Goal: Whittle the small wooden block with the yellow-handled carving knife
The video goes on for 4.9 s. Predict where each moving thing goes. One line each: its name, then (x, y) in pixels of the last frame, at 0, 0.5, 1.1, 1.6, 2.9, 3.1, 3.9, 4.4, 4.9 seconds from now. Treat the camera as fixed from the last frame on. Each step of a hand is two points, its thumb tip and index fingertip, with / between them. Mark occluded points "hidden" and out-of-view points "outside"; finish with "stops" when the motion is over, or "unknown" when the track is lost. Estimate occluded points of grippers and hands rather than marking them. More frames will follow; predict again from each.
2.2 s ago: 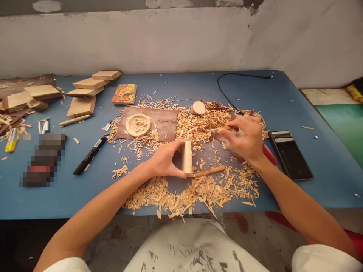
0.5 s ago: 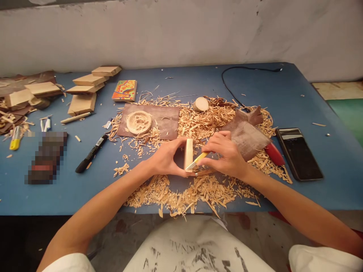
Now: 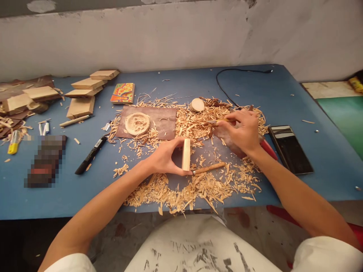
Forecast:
small pale wooden block: (186, 155) (187, 154) (187, 159) (187, 156) (187, 156) (187, 156) (183, 152) (179, 151) (179, 150)
yellow-handled carving knife: (218, 122) (197, 158) (211, 129) (197, 160) (196, 160) (196, 160) (211, 135) stops
left hand: (191, 177)/(192, 143) (191, 176)/(192, 143) (190, 179)/(193, 145) (191, 178)/(194, 145) (191, 179)/(193, 145) (191, 178)/(193, 145) (189, 178)/(193, 139) (177, 173)/(190, 136) (179, 172)/(191, 133)
right hand: (214, 125)/(221, 126) (192, 163)/(198, 157) (207, 132)/(213, 132) (194, 165)/(200, 156) (193, 166)/(200, 157) (194, 164)/(202, 156) (209, 135)/(215, 135) (211, 132)/(216, 134) unknown

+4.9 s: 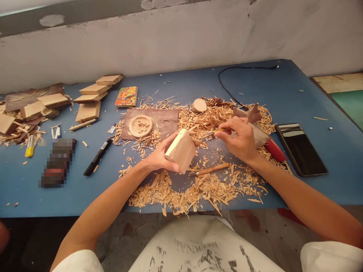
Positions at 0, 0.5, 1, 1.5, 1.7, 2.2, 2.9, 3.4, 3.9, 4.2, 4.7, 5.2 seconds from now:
small pale wooden block: (181, 151) (186, 151) (189, 152) (189, 151) (188, 151) (190, 154) (191, 152) (190, 155) (189, 154) (190, 158) (192, 156) (191, 154)
yellow-handled carving knife: (215, 134) (215, 134) (201, 158) (199, 157) (199, 156) (207, 146) (204, 148) (200, 156) (201, 152) (218, 122) (200, 159) (203, 148)
left hand: (181, 174)/(193, 134) (194, 175)/(195, 138) (194, 171)/(193, 139) (195, 171)/(193, 139) (195, 170)/(193, 139) (195, 174)/(194, 141) (194, 173)/(195, 141) (195, 175)/(196, 142) stops

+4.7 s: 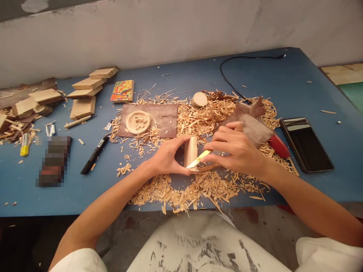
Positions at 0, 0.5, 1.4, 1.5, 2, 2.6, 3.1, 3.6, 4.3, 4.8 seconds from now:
small pale wooden block: (192, 153) (190, 151) (190, 154) (191, 155) (192, 156) (193, 159) stops
yellow-handled carving knife: (201, 156) (203, 144) (204, 146) (207, 136) (205, 149) (206, 147) (206, 150) (206, 143) (205, 152) (206, 147)
right hand: (201, 157)/(205, 153) (205, 141)/(211, 137) (202, 148)/(207, 143) (208, 134)/(214, 132) (204, 150)/(208, 144) (205, 149)/(210, 144) (205, 154)/(208, 147) (205, 146)/(210, 142) (204, 155)/(208, 148) (205, 149)/(210, 142)

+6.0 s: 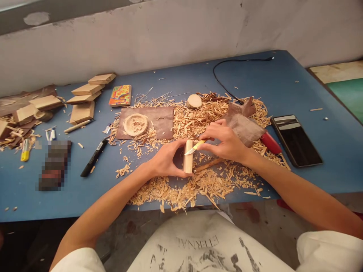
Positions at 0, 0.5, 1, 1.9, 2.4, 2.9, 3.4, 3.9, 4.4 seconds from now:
yellow-handled carving knife: (197, 146) (203, 135) (198, 142) (199, 149) (217, 117) (201, 151) (206, 136) (207, 138) (204, 147)
right hand: (196, 148)/(201, 143) (201, 138)/(207, 134) (194, 147)/(200, 143) (198, 153)/(200, 146) (216, 118)/(221, 119) (200, 154)/(204, 148) (204, 138)/(210, 135) (206, 140)/(211, 135) (203, 151)/(206, 145)

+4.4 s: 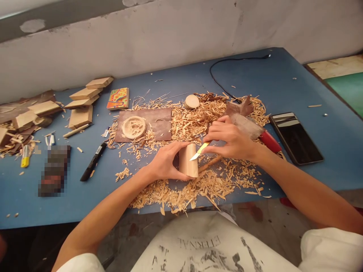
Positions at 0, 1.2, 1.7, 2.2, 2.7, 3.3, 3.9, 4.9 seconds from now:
yellow-handled carving knife: (202, 148) (203, 149) (203, 137) (203, 139) (198, 147) (207, 132) (200, 151) (200, 151)
right hand: (201, 152)/(205, 146) (202, 153)/(207, 145) (203, 138)/(208, 134) (201, 141)/(208, 135) (198, 149)/(206, 142) (208, 133)/(214, 129) (198, 156)/(203, 148) (199, 155)/(193, 143)

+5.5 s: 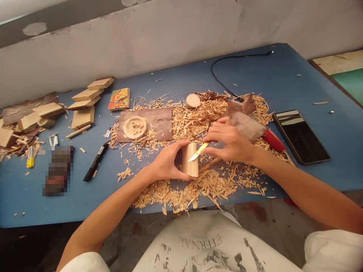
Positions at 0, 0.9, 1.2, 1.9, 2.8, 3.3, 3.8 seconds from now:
yellow-handled carving knife: (201, 149) (206, 141) (209, 134) (202, 145) (202, 150) (204, 143) (209, 136)
right hand: (200, 154)/(204, 147) (204, 145)/(212, 137) (207, 135)/(214, 131) (200, 149)/(206, 143) (200, 154)/(204, 148) (203, 144)/(209, 140) (207, 139)/(213, 134)

